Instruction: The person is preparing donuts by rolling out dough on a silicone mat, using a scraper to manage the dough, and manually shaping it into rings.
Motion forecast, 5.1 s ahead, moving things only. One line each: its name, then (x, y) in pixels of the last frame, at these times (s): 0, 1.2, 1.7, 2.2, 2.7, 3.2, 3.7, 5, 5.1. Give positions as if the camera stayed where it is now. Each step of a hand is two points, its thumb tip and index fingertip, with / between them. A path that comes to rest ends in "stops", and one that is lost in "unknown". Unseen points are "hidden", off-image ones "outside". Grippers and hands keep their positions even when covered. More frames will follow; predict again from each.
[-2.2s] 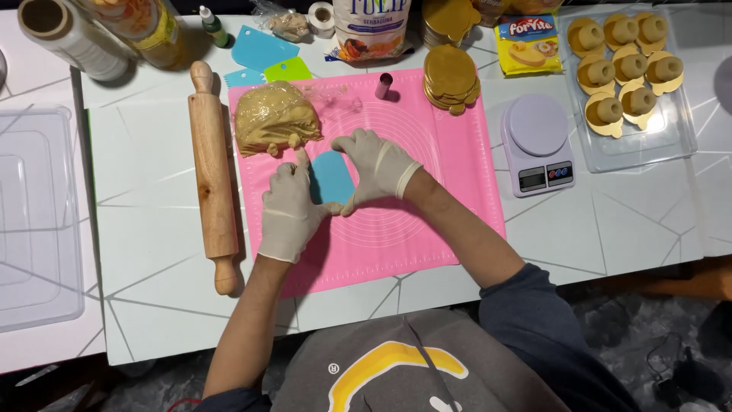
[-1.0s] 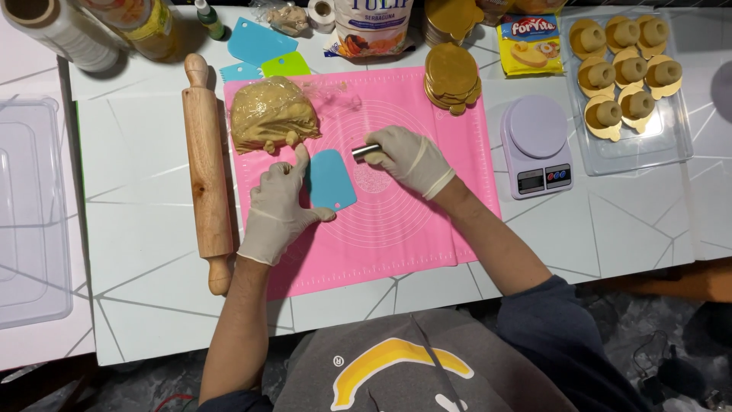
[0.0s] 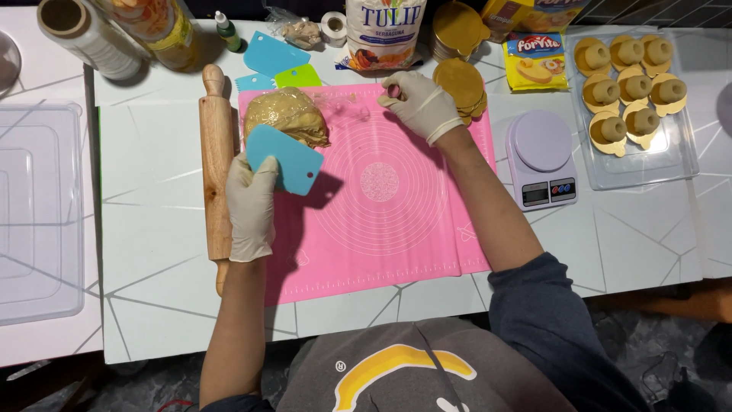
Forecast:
blue plastic dough scraper: (285, 159) (310, 115) (329, 130) (294, 122) (331, 131) (300, 130) (288, 125) (329, 129) (312, 124)
left hand: (269, 160)/(266, 152) (274, 165)/(269, 144) (336, 169)/(325, 139) (356, 179)/(321, 142) (353, 170)/(325, 133) (358, 179)/(328, 142) (356, 173)/(321, 138) stops
right hand: (382, 97)/(385, 92) (312, 123)/(306, 107) (347, 140)/(339, 134) (306, 133)/(282, 126) (352, 147)/(341, 128) (316, 139)/(304, 129) (302, 137)/(282, 138) (341, 141)/(335, 126) (335, 130)/(321, 121)

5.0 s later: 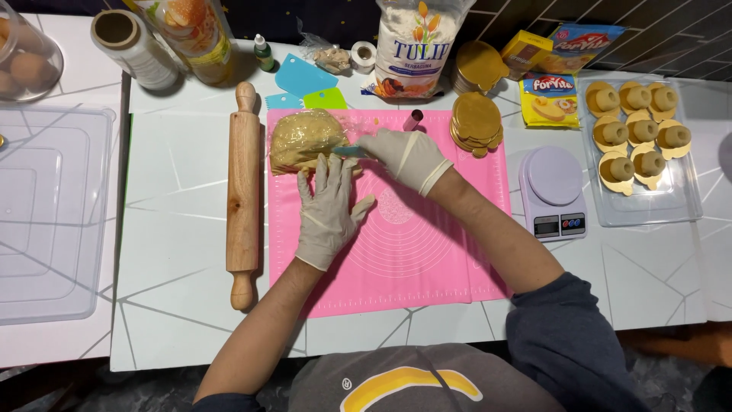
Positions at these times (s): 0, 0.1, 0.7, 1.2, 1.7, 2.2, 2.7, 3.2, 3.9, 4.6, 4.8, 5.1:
blue plastic dough scraper: (352, 151) (339, 145) (319, 160) (315, 154) (333, 157) (350, 156) (367, 155) (369, 134) (338, 136) stops
small piece of dough: hidden hidden hidden (326, 172) (337, 177) (324, 183) (334, 176) (345, 182) (326, 213) (381, 220) (393, 227) (391, 214)
left hand: (375, 196)/(349, 158) (372, 195)/(347, 160) (374, 203)/(348, 175) (371, 207)/(335, 179) (367, 202)/(329, 176) (365, 215)/(327, 193) (351, 198)/(318, 181) (362, 192)/(335, 185) (329, 198)/(330, 189) (399, 238)/(377, 191) (397, 227)/(387, 195) (390, 210)/(388, 192)
right hand: (363, 163)/(359, 148) (361, 152)/(347, 143) (336, 160)/(318, 151) (323, 163)/(318, 165) (346, 159)/(340, 147) (314, 177)/(292, 162) (388, 172)/(385, 154) (370, 142)/(366, 132) (363, 144)/(360, 127) (377, 233)/(381, 208) (381, 240)/(391, 213) (517, 229)/(525, 212)

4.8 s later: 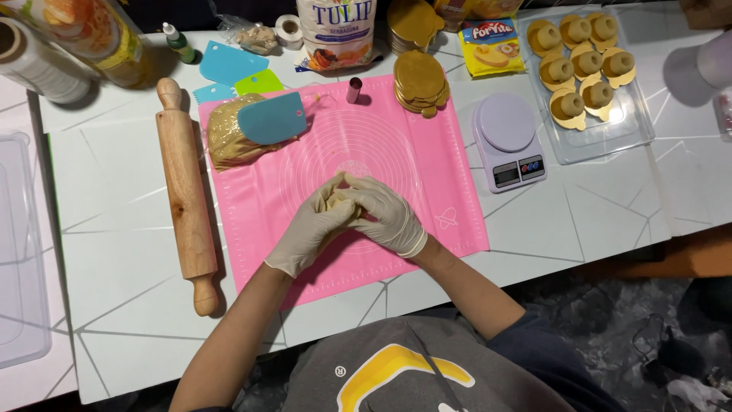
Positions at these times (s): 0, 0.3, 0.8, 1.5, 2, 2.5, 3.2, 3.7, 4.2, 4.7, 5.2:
small piece of dough: (343, 204) (335, 191) (354, 195) (360, 211) (365, 210) (387, 215) (505, 115) (515, 113) (515, 113) (515, 113) (474, 127)
left hand: (350, 204)/(338, 174) (335, 187)/(333, 169) (359, 214)/(336, 160) (373, 232)/(365, 194) (362, 212)/(356, 196) (325, 184)/(323, 179) (314, 177)/(302, 157) (360, 204)/(358, 223) (378, 239)/(359, 250) (370, 239)/(359, 241) (321, 188)/(337, 174)
right hand: (333, 219)/(338, 190) (469, 184)/(476, 165) (398, 220)/(407, 190) (360, 227)/(358, 190) (366, 225)/(366, 209) (411, 208)/(385, 207) (501, 127)/(511, 108) (326, 195)/(337, 143) (351, 156)/(327, 158) (369, 209)/(332, 154) (477, 126)/(498, 91)

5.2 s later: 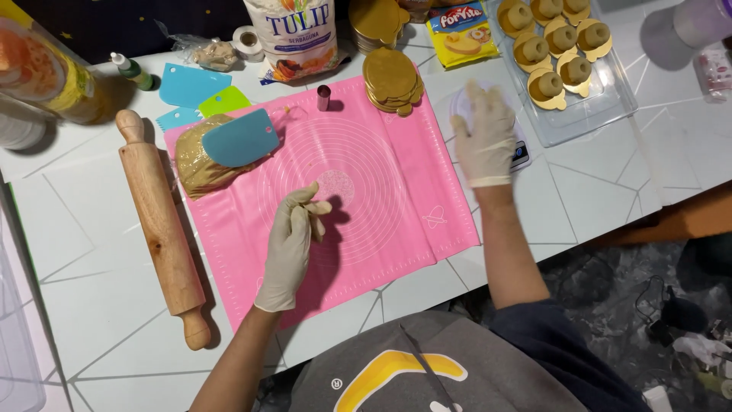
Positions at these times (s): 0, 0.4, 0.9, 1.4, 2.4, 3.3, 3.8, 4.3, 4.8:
small piece of dough: (448, 128) (418, 141) (280, 228) (274, 231) (278, 228) (328, 213) (373, 185) (484, 110) (485, 115)
left hand: (299, 207)/(314, 190) (304, 202)/(334, 195) (268, 193)/(289, 217) (260, 197)/(275, 235) (261, 198)/(284, 222) (318, 204)/(333, 198) (305, 196)/(316, 202) (303, 199)/(307, 184) (288, 191)/(280, 184)
right hand: (455, 120)/(472, 82) (404, 156)/(407, 127) (443, 168)/(449, 146) (515, 183)/(512, 156) (520, 181)/(510, 156) (329, 230)/(319, 202) (364, 206)/(362, 173) (474, 122)/(489, 86) (322, 258)/(311, 254)

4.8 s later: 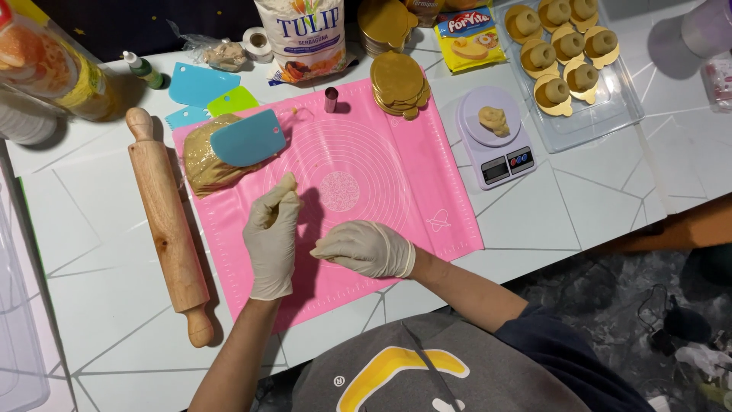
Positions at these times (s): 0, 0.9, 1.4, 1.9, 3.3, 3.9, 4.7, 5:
small piece of dough: (493, 120) (493, 120) (443, 133) (338, 213) (421, 163) (484, 105) (492, 116) (490, 111)
left hand: (295, 192)/(288, 185) (238, 182)/(229, 192) (319, 206)/(308, 189) (331, 218)/(316, 201) (244, 189)/(225, 166) (263, 186)/(221, 169) (302, 202)/(303, 182) (304, 204)/(307, 186)
right hand: (327, 259)/(316, 255) (427, 141)/(431, 121) (439, 128)/(456, 114) (332, 222)/(329, 189) (409, 166)/(408, 151) (464, 129)/(470, 109) (355, 231)/(360, 228) (465, 126)/(491, 97)

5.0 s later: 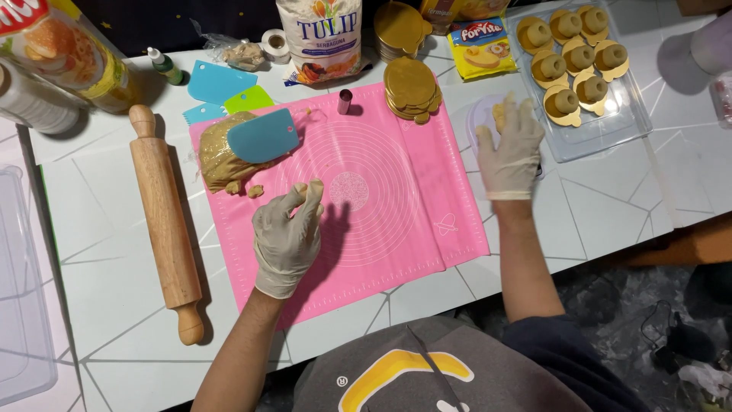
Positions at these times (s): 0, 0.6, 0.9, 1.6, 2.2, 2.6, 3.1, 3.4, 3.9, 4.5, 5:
wooden rolling pin: (166, 223) (166, 223) (166, 223) (166, 223) (167, 225) (166, 215) (334, 206) (336, 188) (339, 202) (338, 205) (339, 212)
small piece of dough: (501, 117) (366, 195) (342, 196) (331, 214) (337, 207) (352, 193) (348, 192) stops
left hand: (316, 202)/(320, 183) (342, 204)/(331, 177) (352, 211)/(342, 184) (337, 216)/(314, 177) (200, 238)/(150, 249) (212, 251)/(150, 250) (330, 243)/(312, 191) (336, 204)/(320, 168) (325, 206)/(312, 194) (322, 195)/(305, 195) (320, 201)/(304, 207)
right hand: (474, 132)/(501, 105) (368, 201)/(357, 150) (343, 212)/(333, 166) (336, 220)/(325, 195) (336, 225)/(329, 187) (339, 204)/(338, 174) (400, 176)/(391, 163) (366, 149)/(368, 155) (373, 171)/(376, 174) (372, 178)/(370, 177) (380, 190)/(370, 182)

